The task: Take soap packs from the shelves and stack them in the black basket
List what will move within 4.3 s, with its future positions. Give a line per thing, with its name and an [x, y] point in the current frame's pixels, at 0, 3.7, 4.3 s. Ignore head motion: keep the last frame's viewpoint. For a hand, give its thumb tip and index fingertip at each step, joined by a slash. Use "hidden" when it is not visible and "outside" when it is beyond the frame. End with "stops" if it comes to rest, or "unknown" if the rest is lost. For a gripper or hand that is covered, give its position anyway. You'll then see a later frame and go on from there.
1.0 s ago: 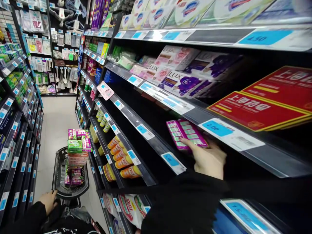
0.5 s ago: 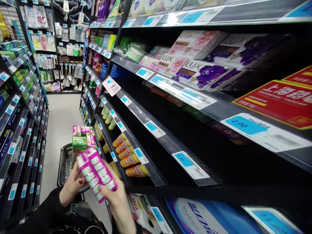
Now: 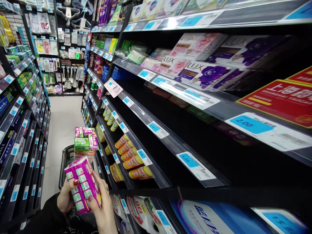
magenta soap pack: [76, 190] [53, 196] [67, 196]
magenta soap pack: [89, 183] [106, 208] hidden
left hand: [77, 179]/[79, 170] [66, 180]/[65, 184] [63, 173]/[75, 183]
right hand: [92, 193]/[93, 171] [109, 197]/[99, 198] unknown

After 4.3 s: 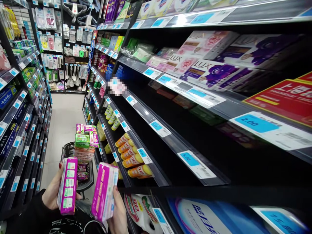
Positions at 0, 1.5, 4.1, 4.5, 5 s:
magenta soap pack: [68, 186] [69, 171] [78, 196] [81, 190] [74, 186]
magenta soap pack: hidden hidden [87, 187] [87, 182] [85, 175]
left hand: [65, 164]/[76, 174] [67, 162]/[66, 152] [85, 195]/[77, 181] [83, 194]/[81, 182] [77, 182]/[70, 181]

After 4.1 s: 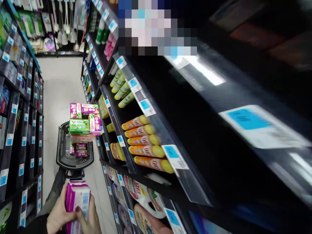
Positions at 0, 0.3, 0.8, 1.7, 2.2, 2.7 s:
magenta soap pack: [71, 205] [77, 188] [72, 173] [68, 181] [67, 184] [78, 171]
magenta soap pack: [81, 205] [83, 184] [84, 159] [81, 152] stops
left hand: [80, 210]/[71, 180] [78, 199]/[78, 175] [74, 170]/[68, 166] [70, 176]/[63, 176] [69, 180]/[62, 180] [81, 179]/[75, 168]
right hand: [78, 206]/[87, 192] [81, 193]/[86, 182] [81, 161]/[86, 157] [83, 152]/[85, 147] [84, 152]/[84, 148] [77, 176]/[77, 169]

